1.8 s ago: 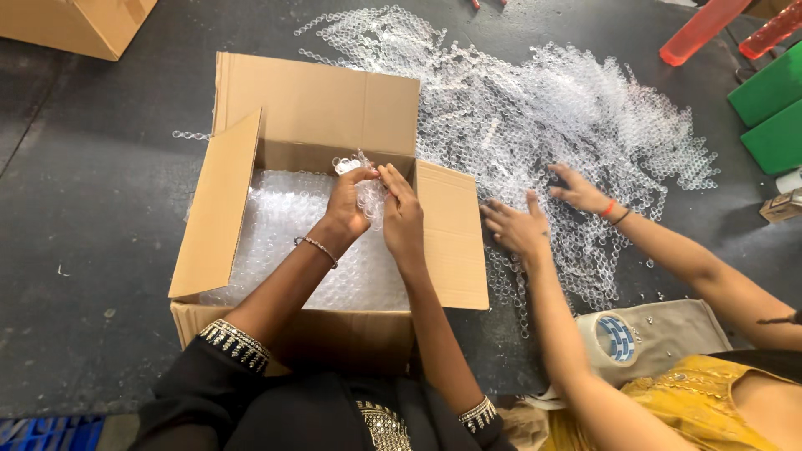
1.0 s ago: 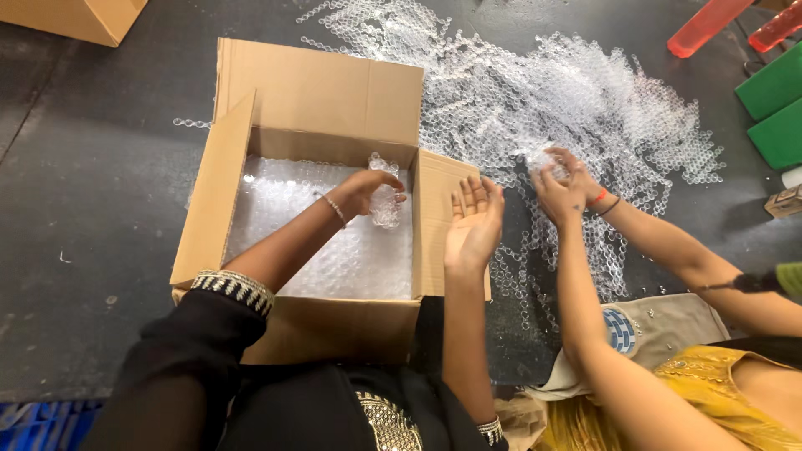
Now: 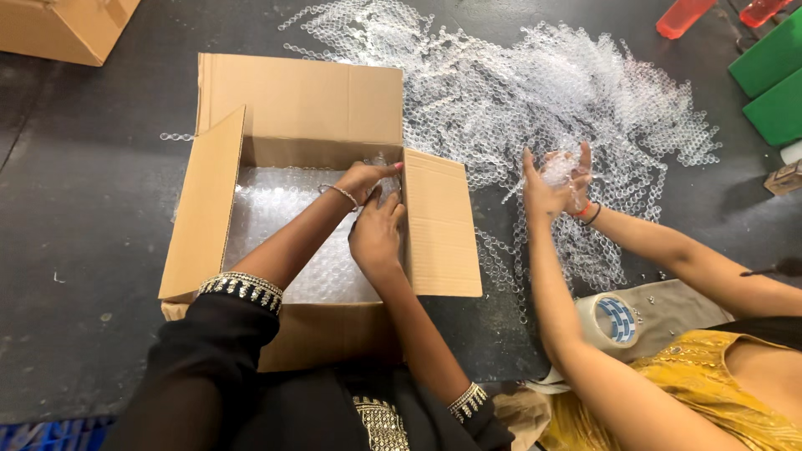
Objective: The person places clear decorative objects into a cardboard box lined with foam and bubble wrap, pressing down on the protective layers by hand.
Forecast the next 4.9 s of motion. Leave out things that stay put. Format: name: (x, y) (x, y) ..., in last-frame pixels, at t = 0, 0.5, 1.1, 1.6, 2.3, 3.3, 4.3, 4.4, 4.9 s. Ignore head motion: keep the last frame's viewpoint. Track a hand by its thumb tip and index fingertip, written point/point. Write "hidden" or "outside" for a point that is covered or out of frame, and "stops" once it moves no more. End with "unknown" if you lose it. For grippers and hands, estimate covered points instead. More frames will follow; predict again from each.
open cardboard box: (317, 228) (317, 228) (317, 228) (317, 228) (290, 224) (273, 218) stops
bunch of clear plastic chains: (387, 185) (383, 179) (355, 179) hidden hidden hidden hidden hidden hidden
left hand: (399, 166)/(396, 172) (381, 177)/(380, 180) (345, 169)/(346, 172) (299, 168)/(298, 175) (254, 170)/(245, 163) (299, 224)/(301, 182) (297, 215)/(314, 195) (294, 214)/(308, 200) (292, 201)/(290, 172)
right hand: (363, 223)/(385, 187) (369, 211)/(384, 187) (326, 204)/(344, 181) (327, 216)/(373, 185) (257, 219)/(294, 183) (336, 205)/(348, 207) (351, 226)/(368, 223) (353, 208)/(368, 208) (320, 195)/(345, 196)

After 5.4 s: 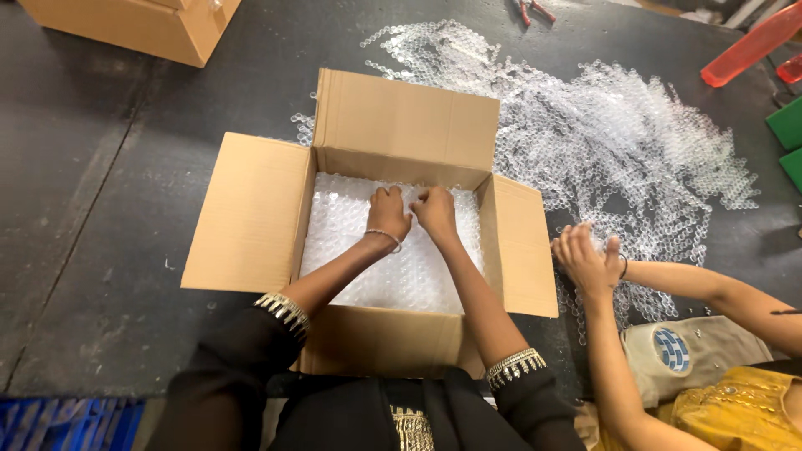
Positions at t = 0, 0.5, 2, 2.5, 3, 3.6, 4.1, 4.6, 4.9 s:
few clear plastic chain strips: (409, 195) (403, 185) (376, 239) (357, 236) (310, 208) (357, 237) (370, 237) (371, 247) (358, 256)
left hand: (408, 214)/(397, 193) (400, 189)/(397, 176) (375, 243)/(376, 232) (360, 218)/(364, 207) (326, 211)/(327, 202) (364, 236)/(365, 231) (378, 231)/(386, 227) (382, 247)/(379, 231) (371, 240)/(378, 240)
right hand: (411, 204)/(421, 202) (402, 190)/(407, 189) (381, 246)/(384, 221) (366, 257)/(361, 251) (382, 259)/(378, 256) (376, 246)/(380, 236) (382, 224)/(374, 190) (368, 213)/(359, 191) (361, 227)/(351, 223)

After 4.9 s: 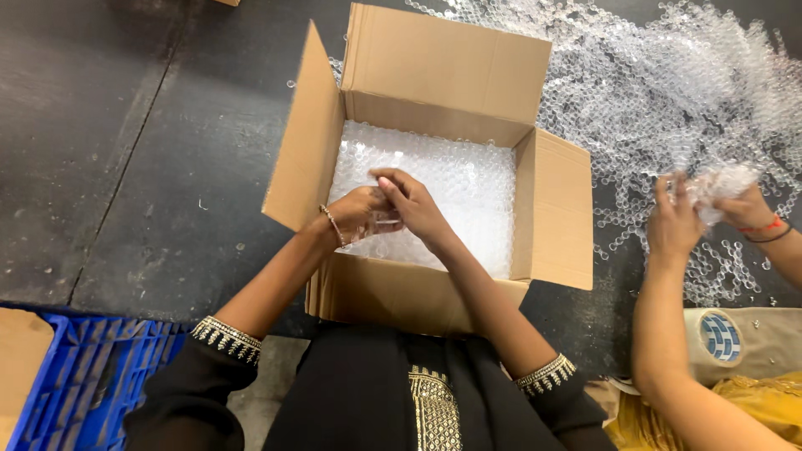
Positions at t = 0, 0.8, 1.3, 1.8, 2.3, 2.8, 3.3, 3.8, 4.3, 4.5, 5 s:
few clear plastic chain strips: (382, 210) (375, 209) (359, 213) (376, 222) hidden hidden hidden hidden hidden hidden hidden
left hand: (396, 195)/(404, 195) (381, 176)/(396, 179) (354, 193)/(347, 166) (367, 212)/(371, 197) (400, 239)/(417, 204) (461, 192)/(456, 157) (499, 210)/(486, 164) (467, 190)/(440, 144) (438, 176)/(400, 130) (435, 173)/(393, 129) (535, 189)/(528, 144)
right hand: (385, 181)/(377, 176) (375, 203)/(375, 210) (355, 205)/(361, 217) (386, 210)/(393, 219) (403, 223)/(412, 197) (500, 175)/(508, 169) (494, 156)/(502, 155) (497, 188)/(506, 175) (484, 213)/(491, 202) (472, 230)/(477, 214) (611, 282)/(598, 284)

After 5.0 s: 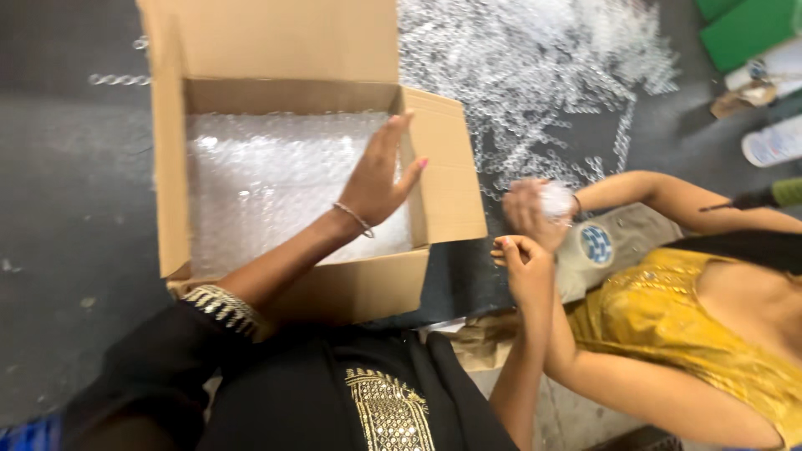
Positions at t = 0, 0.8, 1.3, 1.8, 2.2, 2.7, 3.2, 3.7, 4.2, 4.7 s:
thick bunch of clear plastic chains: hidden (555, 181) (559, 180) (562, 184) (564, 188) (556, 169) (503, 140) (476, 120) (429, 105) (328, 80)
left hand: (422, 164)/(406, 117) (544, 220)/(523, 163) (562, 212)/(565, 161) (572, 206)/(577, 183) (570, 209)/(573, 187) (563, 185)/(567, 158) (519, 114)/(518, 111) (457, 80)/(458, 78) (408, 72)/(419, 74) (295, 39)/(314, 41)
right hand: (507, 237)/(497, 241) (563, 260)/(555, 254) (511, 261)/(498, 253) (544, 235)/(541, 214) (544, 233)/(534, 212) (532, 220)/(535, 203) (505, 183)/(516, 167) (506, 146)/(519, 129) (457, 139)/(477, 114) (372, 303)/(361, 291)

